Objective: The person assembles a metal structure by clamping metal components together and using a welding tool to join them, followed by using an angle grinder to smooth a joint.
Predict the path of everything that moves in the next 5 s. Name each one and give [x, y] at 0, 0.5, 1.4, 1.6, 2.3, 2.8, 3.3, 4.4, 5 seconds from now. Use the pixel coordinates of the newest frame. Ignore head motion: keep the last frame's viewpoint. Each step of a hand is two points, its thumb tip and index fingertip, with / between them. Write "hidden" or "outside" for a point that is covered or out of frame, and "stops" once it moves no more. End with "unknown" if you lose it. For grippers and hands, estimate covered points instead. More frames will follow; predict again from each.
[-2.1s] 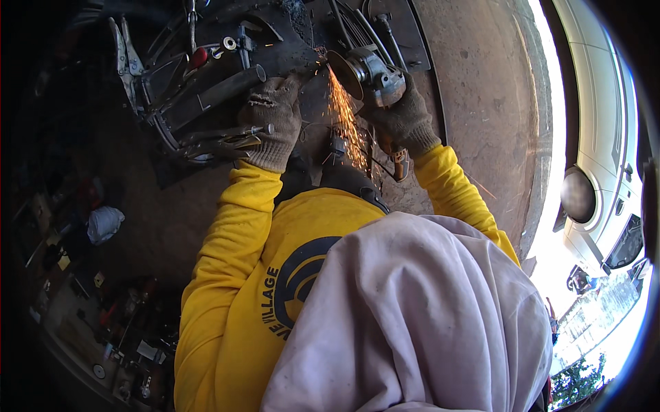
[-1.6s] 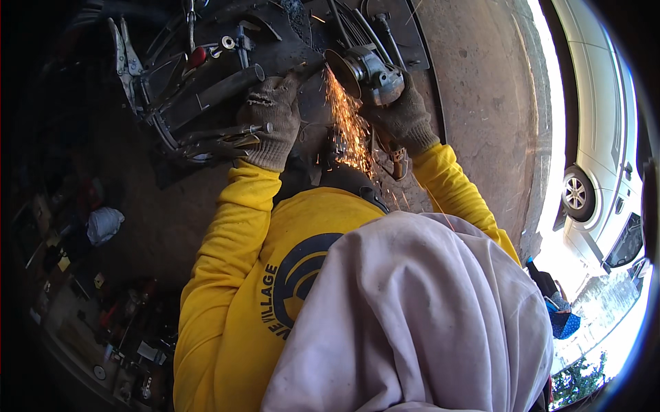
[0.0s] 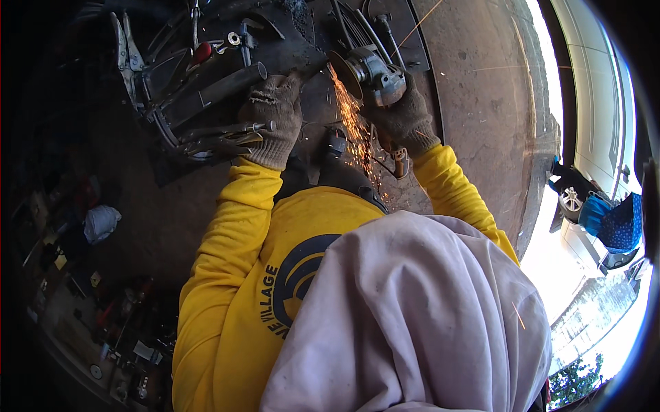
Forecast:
angle grinder: [383, 87] [384, 86] [384, 87] [385, 87] [382, 85] [387, 90] [382, 87] [399, 98] [403, 111]
small flat metal strip: [312, 68] [314, 68] [313, 68] [313, 68] [312, 68] [313, 67] [312, 68] [337, 94] [322, 96]
left hand: [291, 94]/[299, 75] [293, 92]/[299, 75] [293, 92]/[301, 75] [292, 92]/[299, 75] [293, 94]/[299, 78] [292, 89]/[298, 73] [292, 89]/[299, 72] [313, 106]/[317, 88] [319, 104]/[320, 98]
right hand: [362, 105]/[391, 73] [363, 102]/[389, 73] [363, 107]/[396, 71] [363, 109]/[395, 70] [363, 104]/[390, 69] [367, 110]/[394, 74] [364, 108]/[391, 71] [381, 113]/[406, 86] [383, 132]/[419, 98]

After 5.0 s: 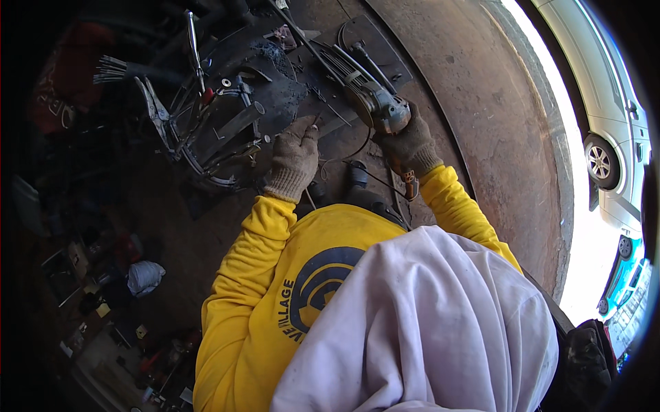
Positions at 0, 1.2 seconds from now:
small flat metal strip: [315, 122] [297, 103]

